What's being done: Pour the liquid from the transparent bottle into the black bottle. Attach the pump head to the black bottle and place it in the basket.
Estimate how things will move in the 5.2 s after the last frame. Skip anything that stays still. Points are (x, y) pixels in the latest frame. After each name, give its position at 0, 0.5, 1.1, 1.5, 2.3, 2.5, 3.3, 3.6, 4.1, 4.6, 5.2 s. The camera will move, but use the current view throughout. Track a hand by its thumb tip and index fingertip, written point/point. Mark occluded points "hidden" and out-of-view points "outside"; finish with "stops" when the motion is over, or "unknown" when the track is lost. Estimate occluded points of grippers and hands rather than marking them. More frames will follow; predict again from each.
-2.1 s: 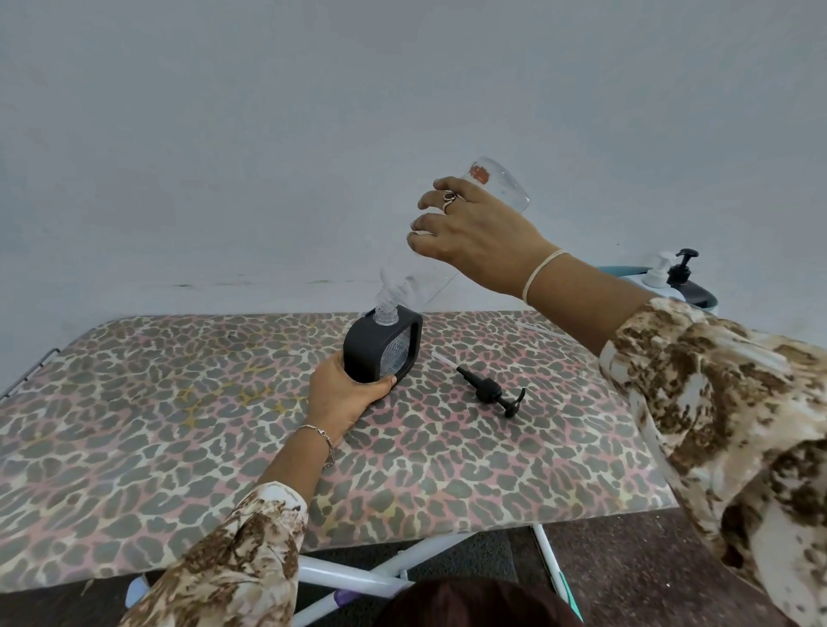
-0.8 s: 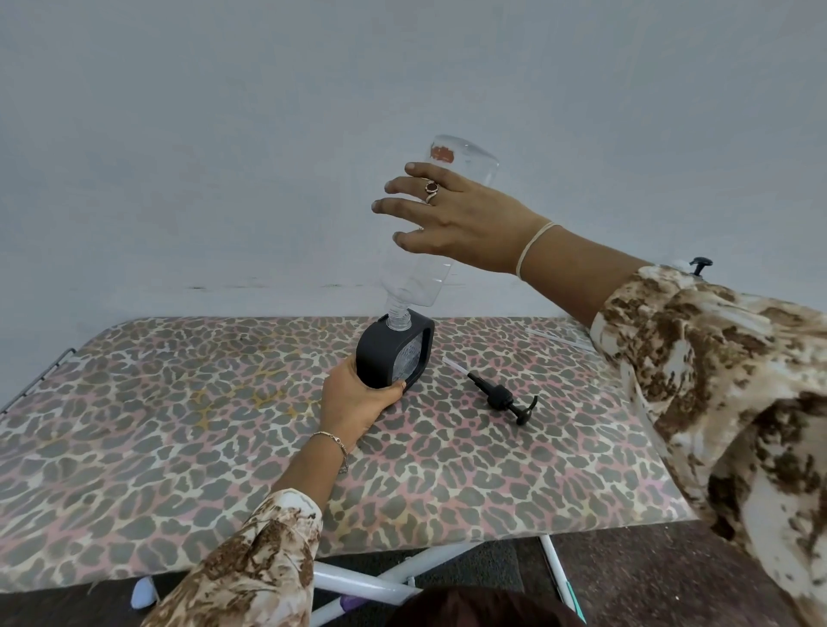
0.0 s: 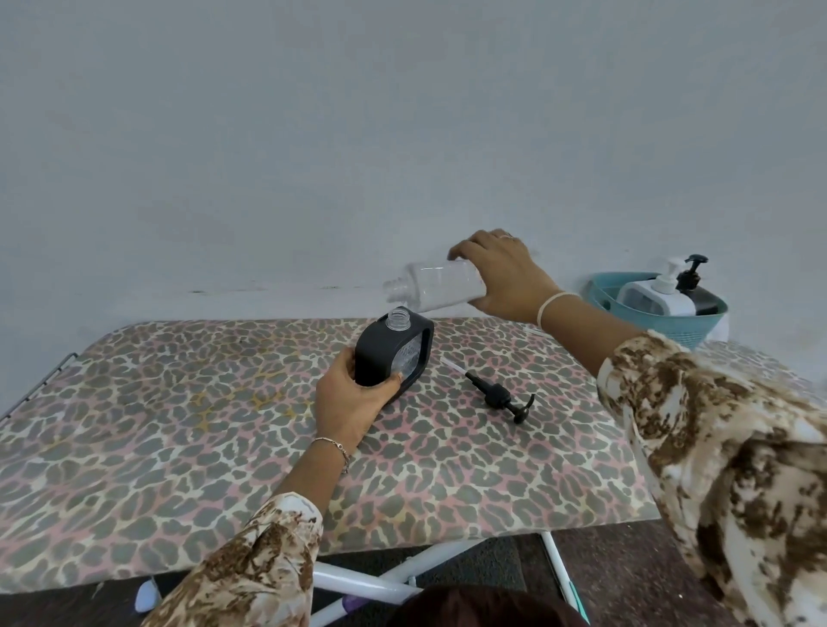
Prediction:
transparent plastic bottle: (455, 282) (518, 310) (521, 317) stops
black pump head with short tube: (498, 396) (498, 396) (498, 396) (500, 396) (512, 280) (483, 236) (407, 302) (412, 308) stops
left hand: (401, 376)/(376, 352) (401, 374)/(375, 336) (396, 370)/(366, 333) (394, 369)/(366, 338) stops
right hand: (471, 295)/(454, 255) (493, 326)/(524, 310) (496, 341)/(531, 322) (494, 400)/(521, 388) (501, 293)/(523, 282) (475, 246)/(489, 231) (401, 319)/(408, 293) (402, 308)/(417, 303) (390, 317)/(416, 302) (412, 310)/(414, 298) (405, 307)/(411, 302)

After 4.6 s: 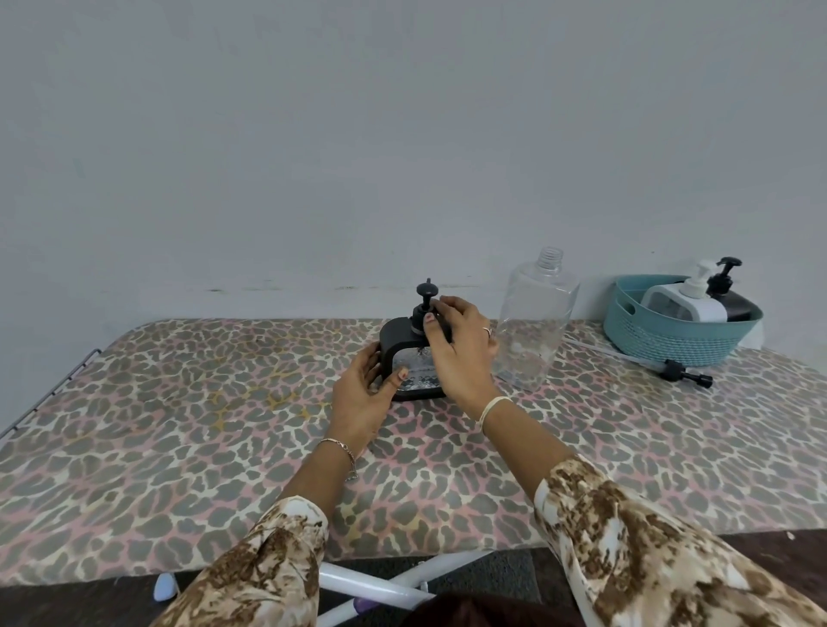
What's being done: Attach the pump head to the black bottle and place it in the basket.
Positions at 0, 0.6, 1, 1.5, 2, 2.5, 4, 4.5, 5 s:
black square bottle with clear window: (415, 359) (415, 360) (415, 360) (415, 359) (416, 358) (416, 362) (435, 371) (515, 396) (706, 339)
black pump head with short tube: (425, 308) (428, 310) (427, 309) (426, 309) (428, 308) (432, 309) (443, 320) (517, 331) (694, 264)
left hand: (406, 372)/(378, 342) (407, 373)/(381, 343) (407, 374)/(380, 343) (407, 374)/(380, 343) (408, 374)/(381, 344) (422, 375)/(389, 357) (440, 427)/(428, 402) (526, 445)/(489, 401) (680, 395)/(645, 347)
right hand: (429, 312)/(431, 300) (422, 309)/(428, 304) (421, 314)/(427, 301) (421, 315)/(429, 299) (414, 309)/(427, 302) (418, 311)/(437, 319) (389, 361)/(446, 346) (501, 388)/(515, 378) (669, 317)/(685, 310)

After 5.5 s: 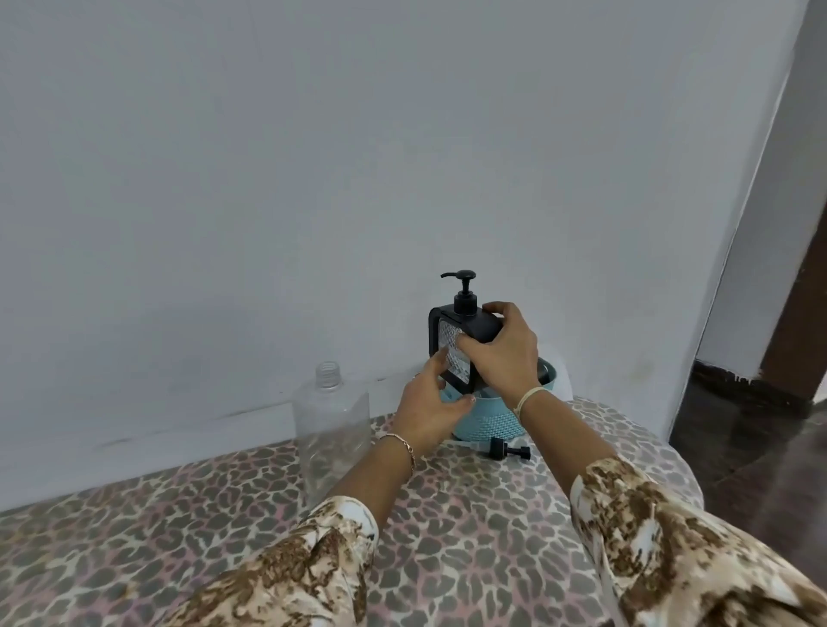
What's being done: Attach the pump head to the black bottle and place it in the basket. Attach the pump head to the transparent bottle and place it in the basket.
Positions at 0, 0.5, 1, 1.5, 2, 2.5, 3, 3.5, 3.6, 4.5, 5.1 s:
black square bottle with clear window: (464, 348) (469, 352) (464, 366) (466, 382) stops
black pump head with short tube: (465, 293) (473, 305) (466, 332) (472, 357) stops
black pump head with long tube: (499, 449) (499, 449) (499, 449) (499, 449) (499, 449) (491, 455) (475, 406) (453, 296) (475, 252) (349, 264) (330, 345)
left hand: (477, 398)/(447, 345) (469, 396)/(456, 343) (480, 400)/(467, 357) (475, 421)/(445, 367) (458, 482)/(419, 431) (451, 491)/(416, 447) (481, 420)/(469, 382) (396, 389)/(352, 340) (355, 395)/(302, 351) (366, 424)/(311, 375) (361, 421)/(307, 377)
right hand: (462, 336)/(484, 307) (466, 338)/(488, 316) (462, 364)/(478, 343) (472, 379)/(485, 371) (496, 436)/(518, 421) (491, 464)/(496, 443) (471, 397)/(481, 385) (414, 293)/(423, 296) (437, 240)/(445, 248) (319, 266)/(335, 266) (311, 357)/(315, 348)

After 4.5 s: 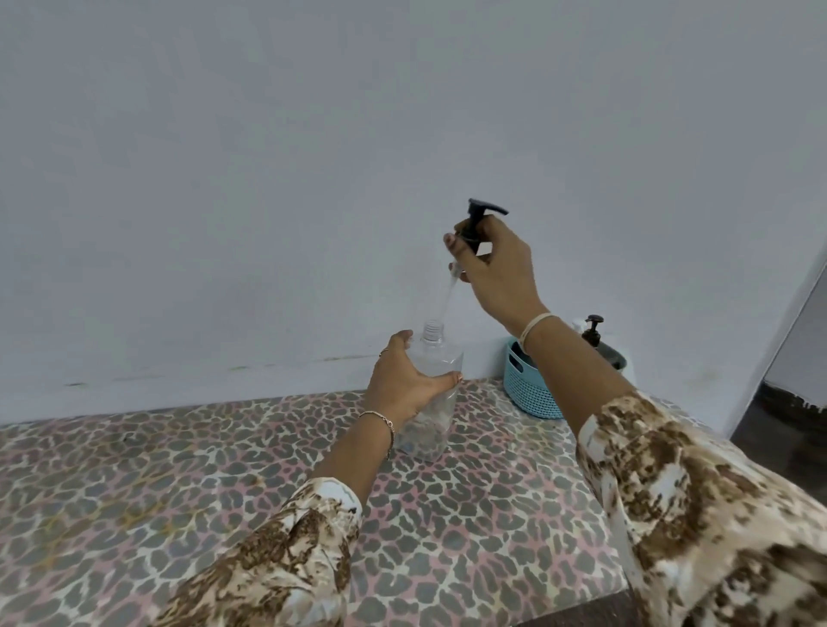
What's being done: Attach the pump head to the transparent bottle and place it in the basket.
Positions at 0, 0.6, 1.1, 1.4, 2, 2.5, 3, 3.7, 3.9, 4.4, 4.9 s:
transparent plastic bottle: (432, 392) (428, 392) (427, 392) (426, 391) (424, 366) (429, 375) (423, 371) (426, 362) (427, 359) (429, 355) (493, 347)
black pump head with long tube: (472, 234) (436, 305) (434, 316) (429, 318) (432, 318) (434, 318) (430, 321) (432, 314) (433, 318) (433, 327) (499, 302)
left hand: (461, 376)/(411, 330) (458, 372)/(408, 331) (460, 375)/(412, 332) (457, 374)/(412, 329) (458, 348)/(414, 310) (454, 349)/(414, 321) (457, 346)/(413, 318) (453, 340)/(423, 319) (453, 337)/(423, 316) (458, 333)/(434, 329) (516, 336)/(493, 323)
right hand: (448, 233)/(457, 235) (421, 312)/(421, 306) (417, 322)/(431, 315) (435, 312)/(428, 305) (431, 326)/(429, 314) (438, 330)/(431, 315) (436, 330)/(432, 325) (416, 317)/(439, 313) (433, 330)/(433, 319) (431, 339)/(439, 332) (490, 303)/(504, 302)

